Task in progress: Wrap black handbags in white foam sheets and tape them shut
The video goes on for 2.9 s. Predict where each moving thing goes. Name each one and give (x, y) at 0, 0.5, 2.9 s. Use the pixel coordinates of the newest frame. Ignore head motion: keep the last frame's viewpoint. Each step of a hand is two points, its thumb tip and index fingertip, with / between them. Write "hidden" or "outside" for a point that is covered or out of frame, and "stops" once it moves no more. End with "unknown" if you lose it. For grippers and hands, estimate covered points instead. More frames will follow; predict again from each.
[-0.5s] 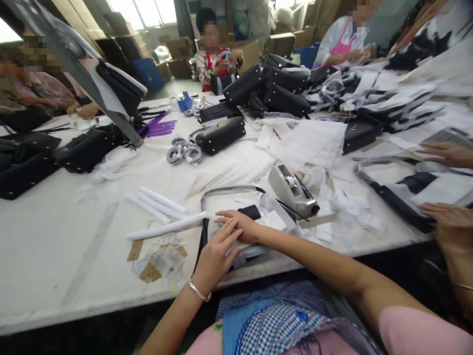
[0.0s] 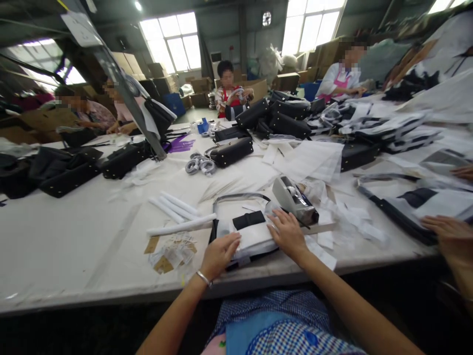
black handbag with foam wrap: (248, 235) (244, 235) (214, 190)
coiled wrapped strap: (208, 167) (208, 167) (220, 180)
left hand: (237, 241)/(240, 234) (222, 192)/(221, 194) (203, 186)/(225, 202)
right hand: (271, 224)/(268, 216) (274, 224)/(274, 215) (213, 179)/(215, 179)

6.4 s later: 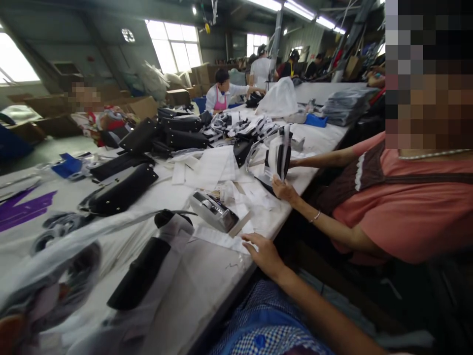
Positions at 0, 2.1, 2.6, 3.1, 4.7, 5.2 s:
white and brown cardboard strip: (240, 225) (213, 225) (213, 239) (211, 237) hidden hidden
right hand: (244, 243)/(239, 238) (223, 227)/(223, 226) (224, 237)/(222, 237) (227, 237)/(227, 239) unknown

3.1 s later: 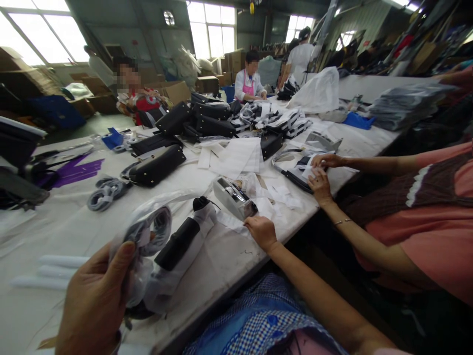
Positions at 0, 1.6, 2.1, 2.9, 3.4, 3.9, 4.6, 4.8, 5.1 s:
black handbag with foam wrap: hidden hidden hidden (170, 268) (154, 269) (166, 248) stops
coiled wrapped strap: hidden hidden hidden (163, 232) (155, 241) (158, 239) (152, 243) stops
white and brown cardboard strip: (231, 222) hidden hidden (133, 250) (137, 268) (138, 272) (131, 265) (127, 271) (122, 272)

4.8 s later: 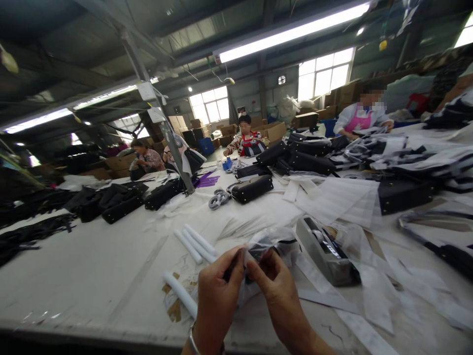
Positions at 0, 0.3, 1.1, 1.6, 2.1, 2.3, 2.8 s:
white and brown cardboard strip: (245, 256) (242, 256) (246, 256) (248, 259) (250, 260) (251, 257) (252, 266)
left hand: (244, 259)/(246, 248) (242, 261)/(244, 249) (240, 255)/(248, 249) (238, 256)/(248, 248) (238, 253)/(249, 249) (247, 264)/(252, 252) (248, 279)/(252, 259)
right hand: (248, 260)/(251, 256) (248, 259)/(248, 257) (252, 259)/(249, 252) (254, 260)/(250, 253) (255, 261)/(252, 252) (253, 263)/(252, 255) (255, 270)/(257, 266)

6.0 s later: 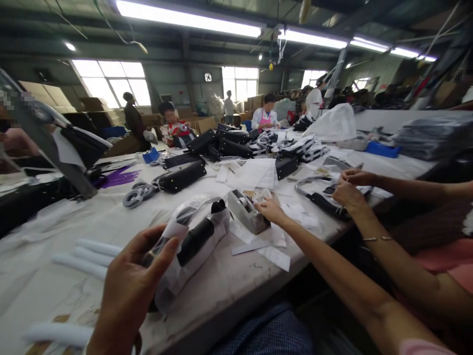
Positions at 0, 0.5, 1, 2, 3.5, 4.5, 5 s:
black handbag with foam wrap: (188, 251) (192, 246) (191, 246) (188, 246) (198, 238) (201, 245) (209, 247)
coiled wrapped strap: (176, 225) (179, 219) (183, 222) (190, 229) (202, 233) (210, 220) (225, 221)
white and brown cardboard strip: (174, 233) (176, 228) (179, 231) (186, 235) (197, 246) (208, 228) (220, 235)
piece of clear tape: hidden (258, 211) (263, 228) (192, 237) hidden hidden hidden
right hand: (254, 203)/(256, 208) (262, 203)/(260, 210) (261, 222)/(265, 228) (193, 238)/(200, 251) (196, 249)/(192, 248) (206, 246)/(209, 238) (219, 251)/(224, 249)

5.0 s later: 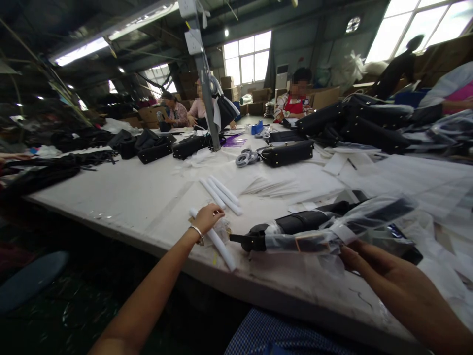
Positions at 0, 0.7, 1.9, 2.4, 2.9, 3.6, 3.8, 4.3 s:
black handbag with foam wrap: (307, 235) (301, 285) stops
brown hang tag with string: hidden (255, 205) (311, 226) (330, 229) (339, 252) (334, 276) (337, 266) (320, 256)
left hand: (228, 212)/(223, 214) (254, 166)/(251, 159) (319, 184)/(315, 178) (327, 184)/(324, 180) (320, 186)/(317, 188) (317, 186)/(322, 189) (314, 187)/(318, 187) (331, 213)/(335, 207)
right hand: (341, 251)/(337, 250) (295, 196)/(284, 187) (305, 224)/(306, 206) (328, 222)/(313, 215) (341, 242)/(315, 220) (325, 261)/(305, 229) (333, 255)/(313, 228) (328, 246)/(297, 235)

